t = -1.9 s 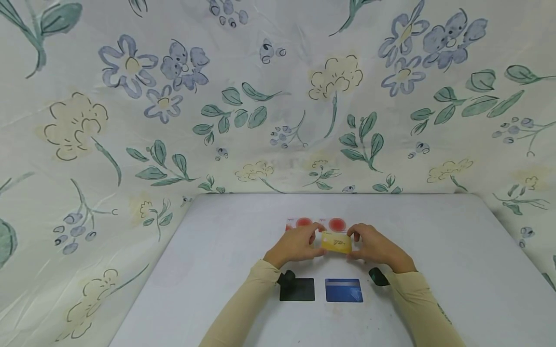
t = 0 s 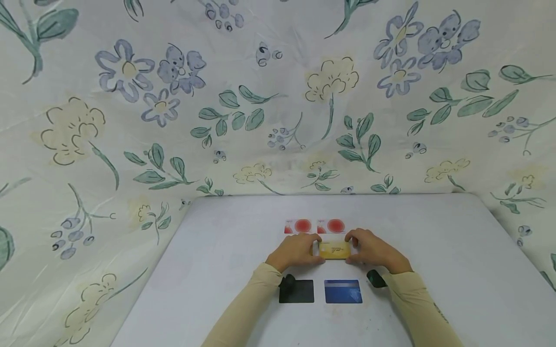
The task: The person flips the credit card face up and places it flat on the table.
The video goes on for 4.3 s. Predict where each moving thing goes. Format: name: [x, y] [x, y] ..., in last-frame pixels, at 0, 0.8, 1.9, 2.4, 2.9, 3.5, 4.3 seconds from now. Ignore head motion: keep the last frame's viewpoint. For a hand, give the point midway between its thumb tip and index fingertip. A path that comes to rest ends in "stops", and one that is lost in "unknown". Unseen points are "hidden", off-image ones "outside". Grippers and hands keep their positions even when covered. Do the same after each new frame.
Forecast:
left hand: [308, 251] [307, 251] [307, 251] [307, 250] [300, 244] [287, 249] [276, 261]
right hand: [330, 251] [330, 251] [331, 251] [329, 250] [321, 242] [311, 245] [293, 267]

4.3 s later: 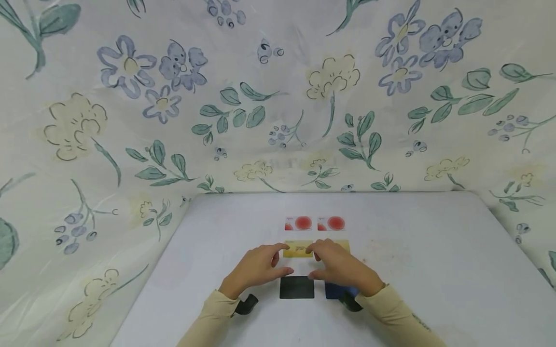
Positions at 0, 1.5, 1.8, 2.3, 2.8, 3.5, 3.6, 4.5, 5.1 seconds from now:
black credit card: [297, 287] [297, 284] [298, 283] [298, 283] [297, 283] [298, 284] [298, 283] [299, 277] [301, 275]
left hand: [277, 258] [272, 280] [272, 280] [272, 281] [273, 281] [272, 281] [272, 281] [283, 270] [291, 269]
right hand: [293, 264] [294, 284] [295, 283] [297, 284] [297, 284] [296, 285] [296, 285] [297, 276] [297, 274]

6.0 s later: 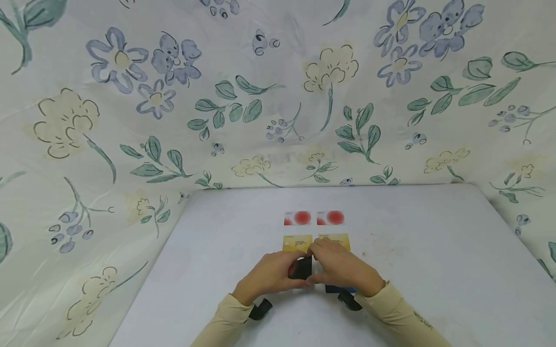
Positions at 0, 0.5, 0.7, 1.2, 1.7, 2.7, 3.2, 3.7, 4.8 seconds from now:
left hand: [294, 269] [294, 267] [294, 268] [290, 264] [289, 264] [290, 262] [286, 257] [281, 255] [272, 260]

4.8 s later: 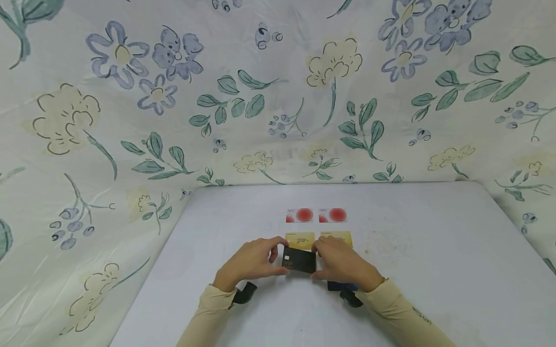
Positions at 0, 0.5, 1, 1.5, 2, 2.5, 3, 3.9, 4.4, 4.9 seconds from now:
black credit card: [299, 259] [299, 266] [299, 269] [300, 269] [299, 269] [297, 271] [283, 265] stops
left hand: [274, 257] [272, 265] [272, 269] [273, 269] [272, 269] [272, 270] [276, 265] [298, 268] [309, 276] [313, 279]
right hand: [298, 264] [298, 268] [298, 271] [299, 271] [298, 272] [296, 272] [300, 264] [325, 261] [337, 273] [339, 280]

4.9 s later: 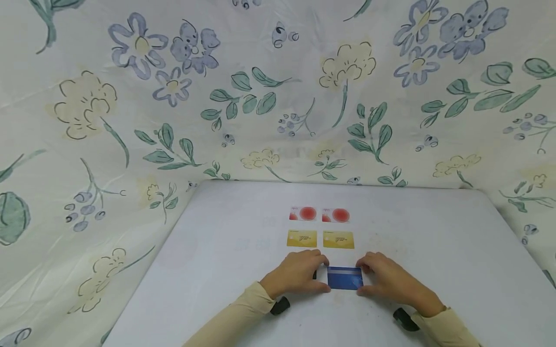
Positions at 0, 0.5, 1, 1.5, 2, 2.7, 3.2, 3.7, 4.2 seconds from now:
left hand: [314, 276] [315, 275] [316, 274] [315, 275] [317, 275] [326, 272] [334, 272] stops

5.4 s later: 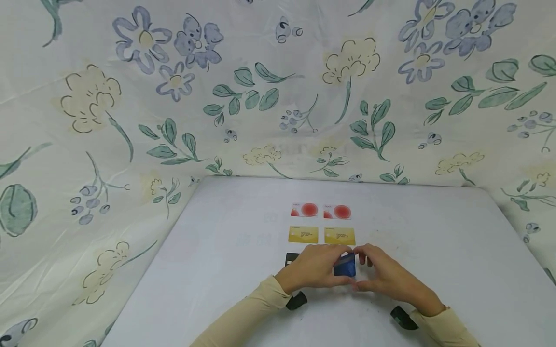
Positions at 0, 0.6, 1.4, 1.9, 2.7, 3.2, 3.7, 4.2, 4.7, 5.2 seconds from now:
left hand: [338, 266] [338, 265] [340, 263] [333, 258] [323, 255] [318, 257] [314, 259] stops

